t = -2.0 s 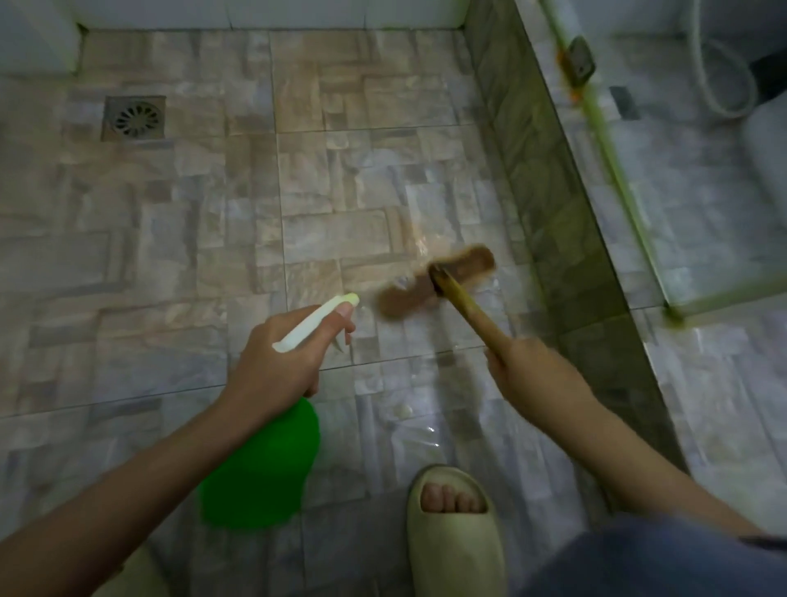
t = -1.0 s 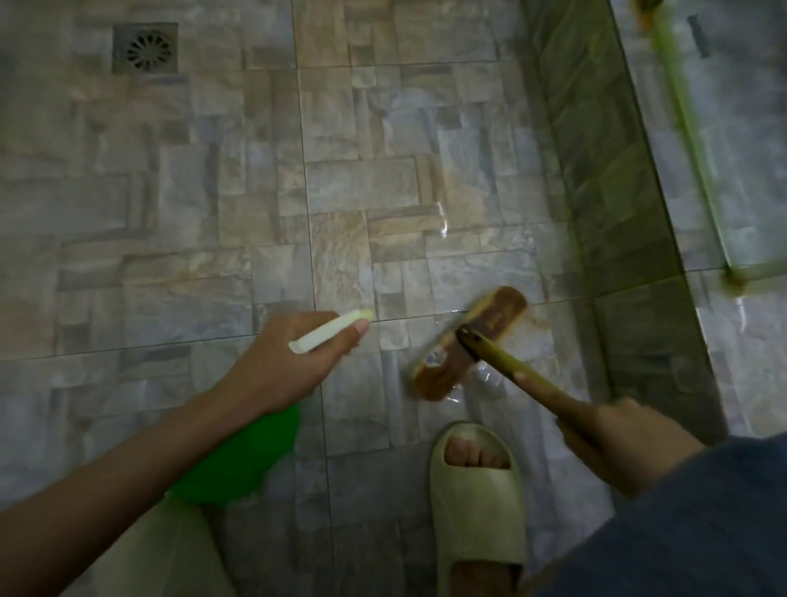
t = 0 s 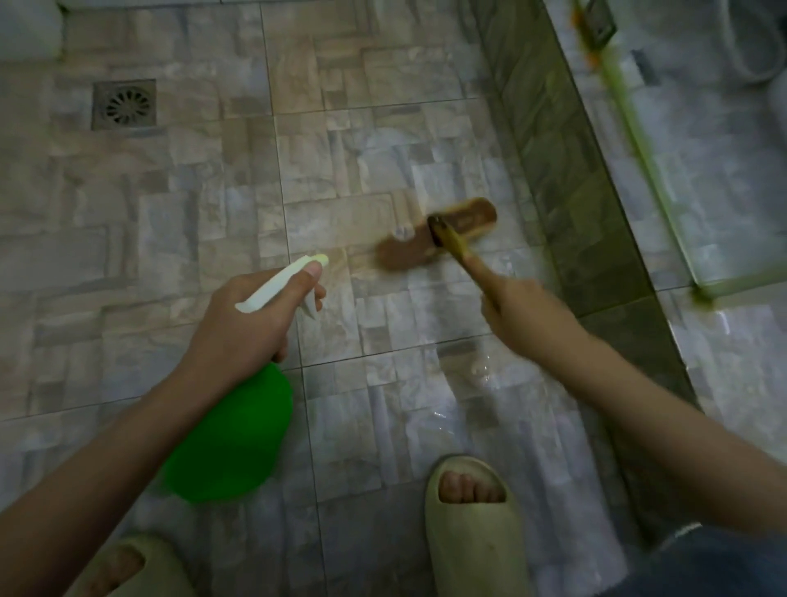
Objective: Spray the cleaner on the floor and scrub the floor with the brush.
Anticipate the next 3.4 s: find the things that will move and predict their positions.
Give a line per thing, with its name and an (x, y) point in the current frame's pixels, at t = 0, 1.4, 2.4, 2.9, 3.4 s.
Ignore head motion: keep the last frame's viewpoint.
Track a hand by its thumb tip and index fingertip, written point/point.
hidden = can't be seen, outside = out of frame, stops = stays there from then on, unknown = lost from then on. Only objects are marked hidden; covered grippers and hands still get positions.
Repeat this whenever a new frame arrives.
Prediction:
green spray bottle with white trigger: (239, 412) (266, 307) (271, 237) (254, 233) (237, 240)
wooden scrub brush with handle: (443, 234) (458, 91) (489, 154) (525, 199) (545, 262)
left hand: (315, 258)/(325, 297) (283, 151)/(314, 177) (290, 52)/(312, 61) (314, 40)/(337, 69) (276, 76)/(308, 115)
right hand: (488, 295)/(455, 230) (479, 135)/(464, 84) (491, 138)/(478, 150) (484, 167)/(494, 168) (535, 236)/(489, 245)

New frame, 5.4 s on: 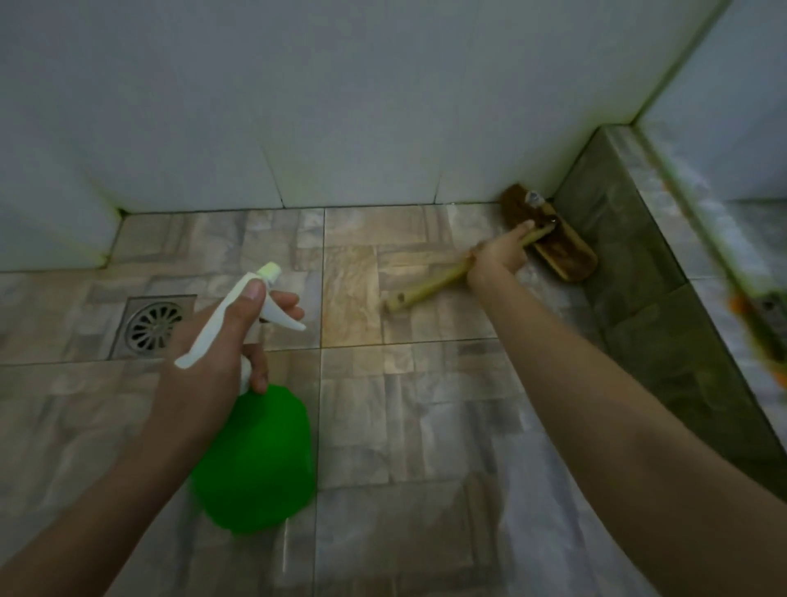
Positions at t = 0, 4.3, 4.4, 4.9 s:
green spray bottle with white trigger: (256, 431) outside outside outside
wooden scrub brush with handle: (545, 231) (206, 310) (220, 266) (373, 251)
left hand: (247, 274)/(298, 298) outside outside outside/(68, 505)
right hand: (532, 220)/(489, 240) (281, 353)/(215, 285) (290, 324)/(244, 259) (416, 308)/(386, 240)

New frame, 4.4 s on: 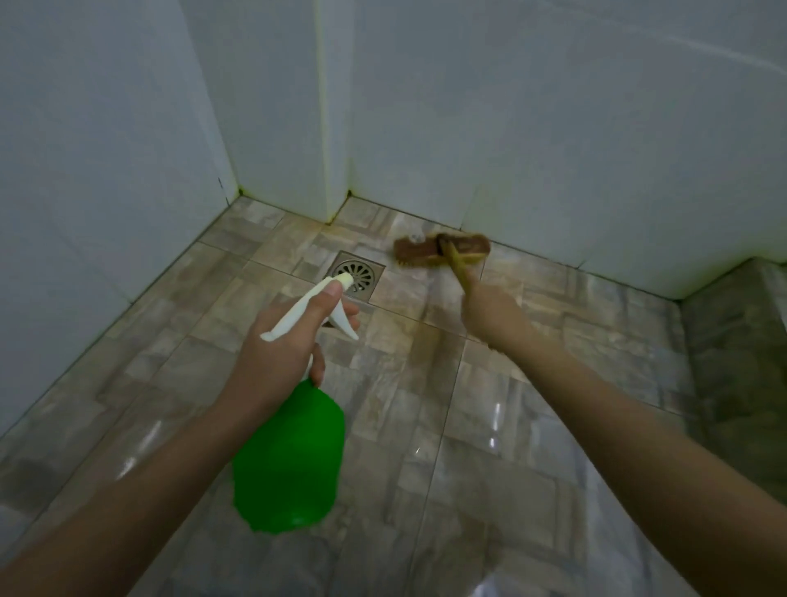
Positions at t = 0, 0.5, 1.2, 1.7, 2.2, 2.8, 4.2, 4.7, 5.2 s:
green spray bottle with white trigger: (293, 433) (338, 458) (375, 478) (388, 470) (339, 463) (348, 460) (452, 374) (391, 382) (306, 405)
wooden scrub brush with handle: (446, 250) (554, 279) (617, 329) (552, 343) (524, 339) (506, 316) (558, 295) (488, 268) (388, 258)
left hand: (337, 279)/(365, 308) (401, 297)/(418, 334) (448, 325)/(474, 352) (447, 323)/(478, 343) (399, 314)/(414, 320) (418, 312)/(428, 316) (480, 261)/(494, 272) (398, 261)/(438, 270) (331, 266)/(360, 286)
right hand: (476, 305)/(462, 251) (573, 330)/(564, 275) (667, 369)/(653, 354) (626, 404)/(600, 365) (601, 381)/(569, 345) (570, 368)/(545, 338) (656, 336)/(623, 301) (563, 297)/(535, 266) (459, 293)/(430, 265)

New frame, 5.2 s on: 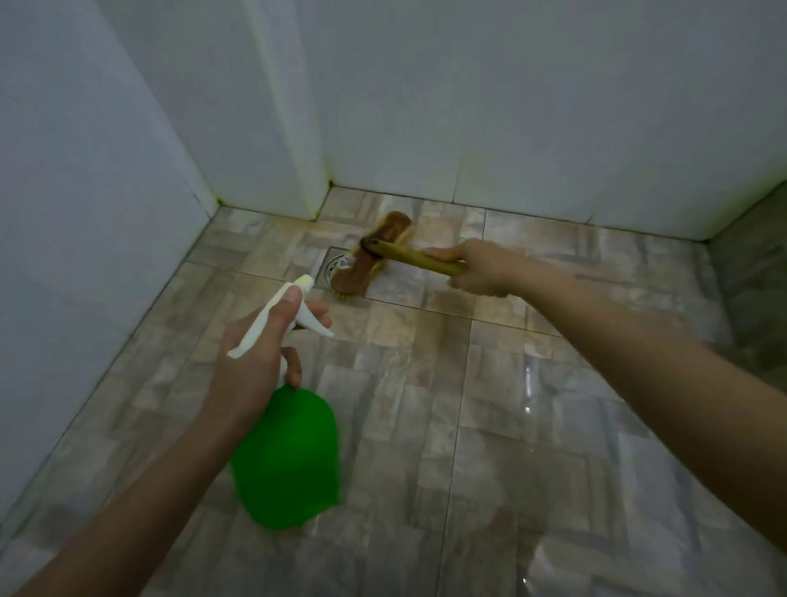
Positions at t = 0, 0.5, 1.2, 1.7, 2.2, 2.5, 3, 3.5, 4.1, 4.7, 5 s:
green spray bottle with white trigger: (288, 434) (142, 471) (24, 476) (46, 497) (13, 532) outside outside outside outside outside outside
wooden scrub brush with handle: (375, 250) (314, 267) (243, 247) (270, 250) (267, 267) (184, 239) (169, 273) (50, 438) (115, 353) (107, 347) (9, 494)
left hand: (294, 279)/(330, 295) (134, 290)/(182, 296) outside/(53, 308) (21, 317)/(81, 329) (12, 345)/(64, 355) outside/(24, 371) outside outside outside outside outside
right hand: (456, 276)/(420, 250) (358, 285)/(349, 262) (304, 243)/(287, 233) (334, 239)/(315, 230) (337, 264)/(314, 251) (258, 260)/(243, 238) (248, 310)/(225, 285) (185, 444)/(158, 425) (225, 357)/(203, 333) (211, 373)/(183, 343) (154, 492)/(113, 464)

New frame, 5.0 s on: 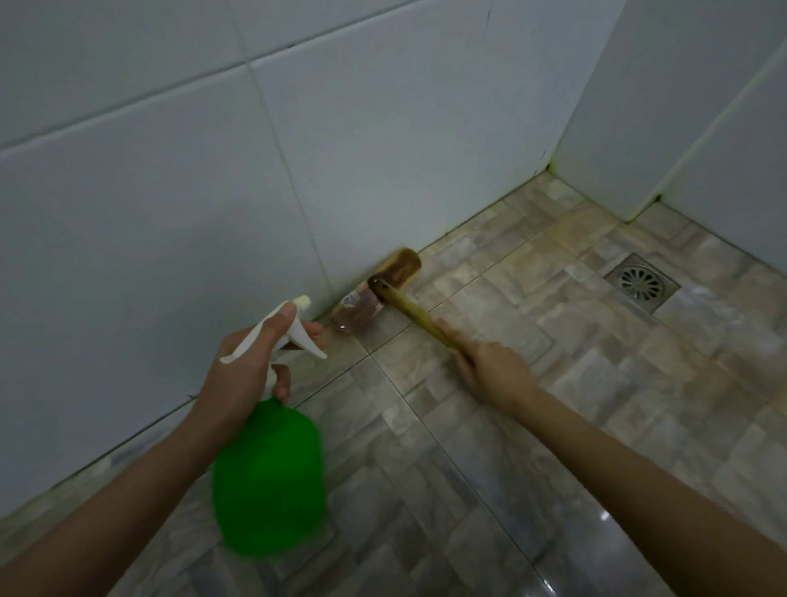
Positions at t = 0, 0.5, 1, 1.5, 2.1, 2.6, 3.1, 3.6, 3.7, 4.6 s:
green spray bottle with white trigger: (271, 453) (182, 541) (248, 503) (326, 456) (357, 387) (397, 361) (419, 356) (418, 366) (419, 363) (417, 351)
wooden scrub brush with handle: (381, 291) (349, 307) (385, 304) (422, 266) (511, 279) (519, 206) (547, 196) (581, 221) (574, 255) (585, 220)
left hand: (294, 301)/(319, 312) (194, 377)/(242, 365) (283, 355)/(307, 349) (358, 320)/(378, 335) (379, 264)/(407, 283) (426, 241)/(447, 258) (443, 241)/(464, 257) (448, 248)/(464, 269) (442, 250)/(466, 264) (431, 236)/(453, 252)
right hand: (452, 350)/(438, 314) (394, 391)/(389, 347) (440, 349)/(416, 315) (472, 314)/(460, 283) (556, 314)/(541, 291) (565, 236)/(555, 221) (589, 224)/(584, 206) (620, 253)/(610, 235) (627, 287)/(610, 266) (655, 241)/(636, 221)

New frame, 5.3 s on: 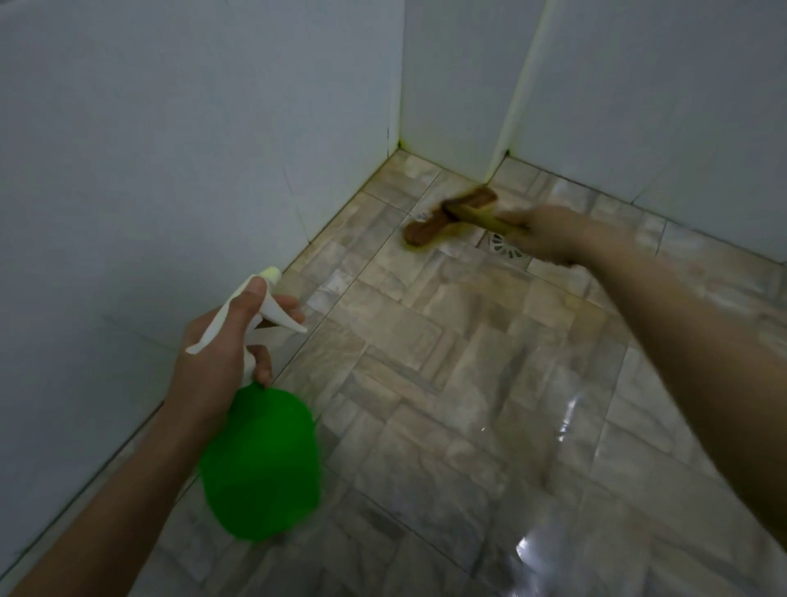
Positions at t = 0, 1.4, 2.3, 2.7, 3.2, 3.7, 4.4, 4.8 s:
green spray bottle with white trigger: (261, 438) (234, 548) (274, 503) (290, 492) (380, 502) (417, 485) (420, 457) (443, 463)
wooden scrub brush with handle: (453, 213) (442, 492) (495, 307) (496, 265) (574, 367) (627, 330) (565, 267) (647, 406)
left hand: (250, 276)/(292, 291) (258, 364)/(295, 365) (310, 329)/(351, 343) (336, 323)/(369, 337) (438, 339)/(473, 358) (469, 326)/(503, 339) (468, 312)/(500, 330) (515, 324)/(525, 329)
right hand: (509, 232)/(492, 214) outside/(475, 524) (513, 378)/(507, 296) (527, 315)/(509, 276) (660, 456)/(640, 404) (730, 415)/(706, 372) (642, 319)/(622, 283) outside/(746, 431)

